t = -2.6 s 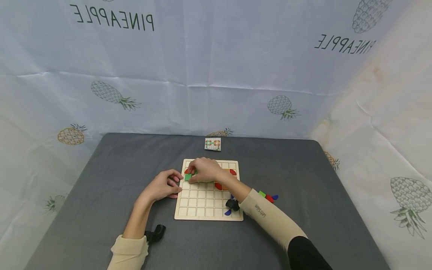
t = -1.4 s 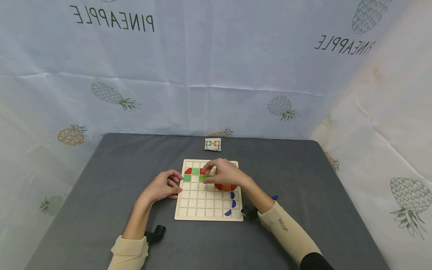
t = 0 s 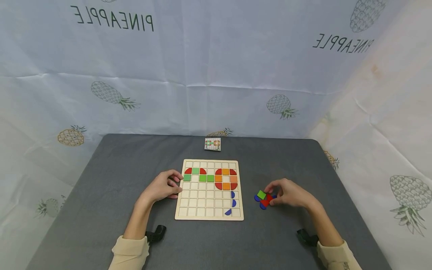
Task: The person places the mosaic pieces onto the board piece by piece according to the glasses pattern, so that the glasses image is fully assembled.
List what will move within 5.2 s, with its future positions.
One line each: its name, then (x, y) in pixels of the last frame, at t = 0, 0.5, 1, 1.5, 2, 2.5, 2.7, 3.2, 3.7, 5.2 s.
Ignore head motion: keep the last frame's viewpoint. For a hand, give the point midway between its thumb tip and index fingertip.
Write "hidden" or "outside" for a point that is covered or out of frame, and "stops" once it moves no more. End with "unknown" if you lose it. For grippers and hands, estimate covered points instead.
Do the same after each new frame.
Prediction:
red quarter-circle tile: (269, 197) (269, 197) (271, 195) (265, 192) (251, 186) (228, 178) (218, 176) (198, 177) (186, 184) (186, 185)
right hand: (268, 201) (270, 201) (270, 200) (265, 197) (249, 190) (225, 181) (215, 179) (198, 179) (185, 183) (185, 188)

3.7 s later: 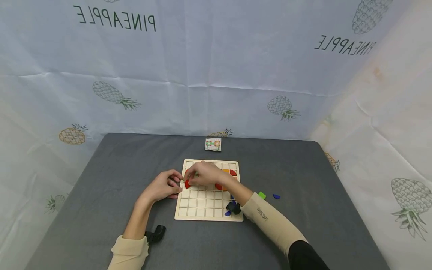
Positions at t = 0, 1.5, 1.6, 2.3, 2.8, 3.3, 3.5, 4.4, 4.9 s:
right hand: (185, 183) (185, 188) (186, 189) (210, 184) (246, 184) (261, 196) (263, 196) (264, 197) (259, 194)

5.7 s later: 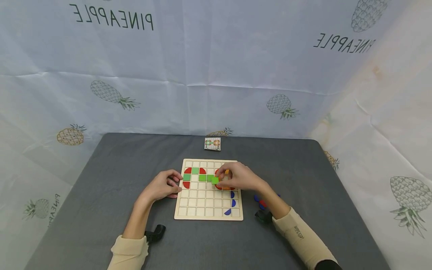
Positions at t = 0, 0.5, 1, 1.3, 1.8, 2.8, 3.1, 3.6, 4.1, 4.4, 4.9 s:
green square tile: (215, 180) (199, 184) (195, 185) stops
red quarter-circle tile: (263, 203) (263, 203) (263, 203) (263, 203) (263, 203) (263, 203) (265, 203) (265, 202) (264, 202) (260, 200) (249, 194)
right hand: (217, 184) (199, 188) (196, 189) (194, 189) (201, 187) (261, 204) (265, 207) (266, 208) (265, 207) (260, 204) (247, 194)

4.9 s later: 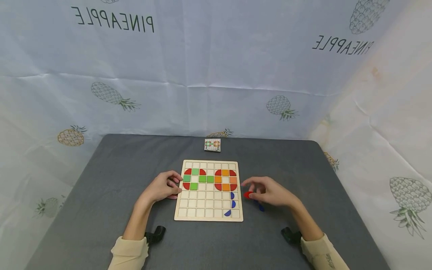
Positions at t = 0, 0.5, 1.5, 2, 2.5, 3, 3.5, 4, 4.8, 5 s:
red quarter-circle tile: (248, 195) (233, 190) (209, 183) (202, 186) stops
right hand: (247, 195) (232, 192) (208, 183) (203, 186) (202, 187) (202, 189) (218, 184) (246, 188) (258, 202) (258, 202)

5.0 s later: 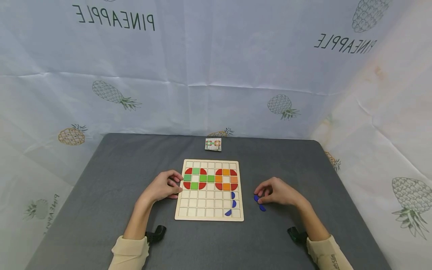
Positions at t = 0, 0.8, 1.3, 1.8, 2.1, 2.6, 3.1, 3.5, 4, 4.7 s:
blue semicircle tile: (256, 198) (256, 198) (239, 187) (213, 183) (201, 187) (187, 192) stops
right hand: (258, 201) (257, 201) (239, 191) (213, 188) (201, 191) (186, 197) (184, 199) (187, 198) (202, 198) (256, 195)

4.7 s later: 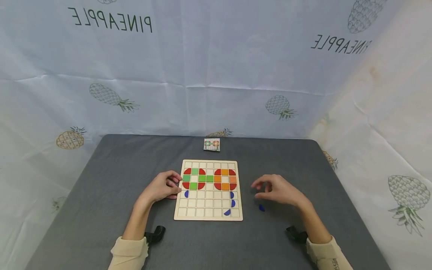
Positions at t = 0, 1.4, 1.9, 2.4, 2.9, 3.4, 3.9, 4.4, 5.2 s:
blue semicircle tile: hidden (273, 193) (254, 188) (225, 182) (201, 184) (187, 203) stops
right hand: (254, 195) (274, 197) (254, 192) (226, 185) (199, 186) (184, 202) (182, 206) (186, 198) (234, 197)

